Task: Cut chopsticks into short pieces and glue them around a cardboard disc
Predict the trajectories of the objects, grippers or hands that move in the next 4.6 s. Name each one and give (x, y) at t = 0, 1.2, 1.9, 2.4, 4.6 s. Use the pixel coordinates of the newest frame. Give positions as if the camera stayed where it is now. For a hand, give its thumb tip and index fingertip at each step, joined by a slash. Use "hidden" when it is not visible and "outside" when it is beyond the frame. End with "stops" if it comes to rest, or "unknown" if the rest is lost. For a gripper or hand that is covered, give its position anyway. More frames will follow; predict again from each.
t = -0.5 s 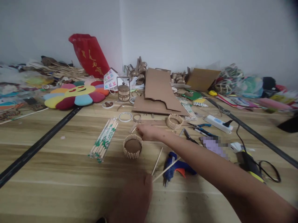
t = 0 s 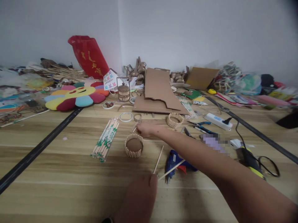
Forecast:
long wooden chopstick: (170, 171) (168, 151) (160, 150) (160, 149) (159, 153)
left hand: (146, 185)/(152, 185) (170, 166)/(162, 173) (172, 170)/(171, 178) (172, 174)/(171, 180) (171, 172)/(169, 182)
right hand: (142, 136)/(139, 136) (165, 167)/(161, 154) (164, 181)/(162, 162) (169, 179)/(165, 157) (201, 127)/(201, 125)

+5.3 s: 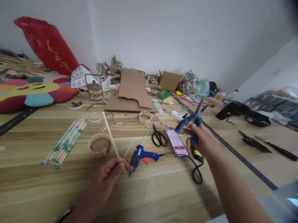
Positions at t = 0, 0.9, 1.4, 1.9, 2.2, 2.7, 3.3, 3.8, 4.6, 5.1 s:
long wooden chopstick: (114, 142) (125, 153) (128, 160) (121, 155) (121, 155) (124, 158) (131, 166) (130, 169) (131, 165) (131, 165)
short wooden chopstick piece: (122, 166) (126, 179) (122, 185) (115, 181) (117, 182) (117, 183) (122, 191) (122, 191) (123, 185) (121, 185)
blue-handled pliers: (194, 120) (143, 168) (143, 186) (142, 169) (141, 156) (141, 175) (129, 181) stops
blue hot glue gun: (142, 155) (142, 155) (142, 155) (142, 155) (141, 146) (142, 140) stops
left hand: (126, 161)/(131, 169) (133, 173)/(131, 185) (129, 177)/(129, 184) (123, 172)/(125, 180) (125, 172)/(126, 179) (125, 174)/(126, 182) (131, 183)/(133, 194) (132, 184)/(133, 196) (130, 181)/(132, 194) (127, 179)/(129, 189)
right hand: (188, 123)/(185, 125) (145, 178)/(137, 165) (152, 209)/(149, 201) (151, 185)/(147, 178) (146, 168)/(142, 161) (157, 192)/(146, 186) (148, 200)/(137, 193) (146, 200)/(135, 192) (138, 195)/(135, 192) (139, 198)/(134, 191)

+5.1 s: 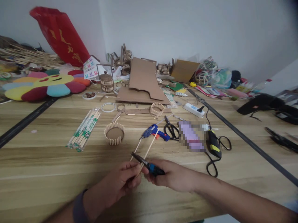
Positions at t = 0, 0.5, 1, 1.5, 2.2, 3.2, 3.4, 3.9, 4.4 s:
long wooden chopstick: (147, 154) (147, 150) (150, 144) (154, 149) (167, 139) (141, 143) (135, 143) stops
short wooden chopstick piece: (138, 171) (139, 166) (135, 156) hidden hidden hidden hidden hidden (137, 157)
blue-handled pliers: (151, 167) (150, 165) (150, 149) (147, 154) (160, 145) (148, 170) (152, 162) (149, 161) (150, 165)
left hand: (144, 167)/(145, 176) (142, 164)/(143, 173) (136, 158)/(137, 167) (133, 162)/(135, 169) (130, 150)/(131, 155) unknown
right hand: (155, 185)/(150, 177) (152, 178)/(148, 175) (149, 153)/(143, 146) (145, 156)/(145, 155) (152, 147)/(156, 150) (150, 170)/(138, 152) (141, 168)/(144, 145) (139, 166)/(140, 145) (141, 170)/(142, 168)

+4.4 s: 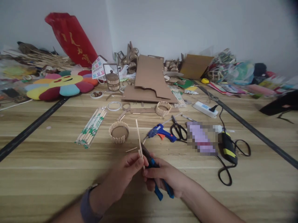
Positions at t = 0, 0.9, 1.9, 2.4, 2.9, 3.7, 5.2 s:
long wooden chopstick: (140, 144) (135, 143) (136, 144) (142, 151) (143, 153) stops
short wooden chopstick piece: (140, 157) (136, 156) (133, 157) (137, 165) (137, 167) (138, 167) (138, 163)
blue-handled pliers: (154, 167) (154, 157) (156, 158) (152, 162) stops
left hand: (145, 157)/(145, 167) (144, 153)/(144, 154) (140, 154)/(140, 159) (145, 163)/(146, 170) (146, 165)/(148, 171) (146, 168)/(148, 174) (143, 165)/(146, 169)
right hand: (143, 172)/(145, 169) (144, 168)/(146, 154) (154, 168)/(154, 167) (151, 175)/(147, 171) (152, 177)/(149, 172) (154, 179)/(149, 172) (154, 175)/(147, 171)

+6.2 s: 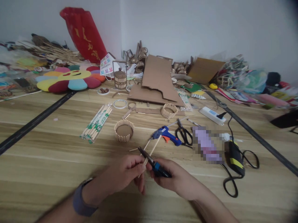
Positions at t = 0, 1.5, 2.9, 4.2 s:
long wooden chopstick: (150, 155) (154, 158) (146, 155) (141, 145)
short wooden chopstick piece: (144, 164) hidden hidden (138, 151)
blue-handled pliers: (156, 167) (158, 159) (154, 164) (150, 166)
left hand: (151, 164)/(151, 176) (145, 164)/(144, 173) (152, 159)/(150, 165) (146, 149)/(146, 157)
right hand: (159, 184)/(152, 175) (153, 161)/(155, 162) (142, 173)/(149, 145) (154, 186)/(144, 168)

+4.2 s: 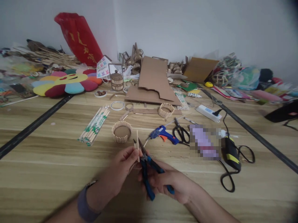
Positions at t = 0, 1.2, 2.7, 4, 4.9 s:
long wooden chopstick: (138, 146) (137, 147) (144, 158) (143, 155) (134, 158)
short wooden chopstick piece: (136, 151) (135, 152) (139, 164) (138, 158) (134, 153)
blue-handled pliers: (148, 165) (163, 153) (154, 163) (151, 162) (152, 161)
left hand: (143, 149)/(143, 156) (140, 149)/(140, 159) (148, 160)/(149, 170) (145, 156)/(145, 170) (140, 151)/(139, 161)
right hand: (151, 185)/(142, 168) (158, 163)/(157, 159) (157, 180)/(149, 171) (157, 183)/(144, 167) (152, 177)/(144, 162)

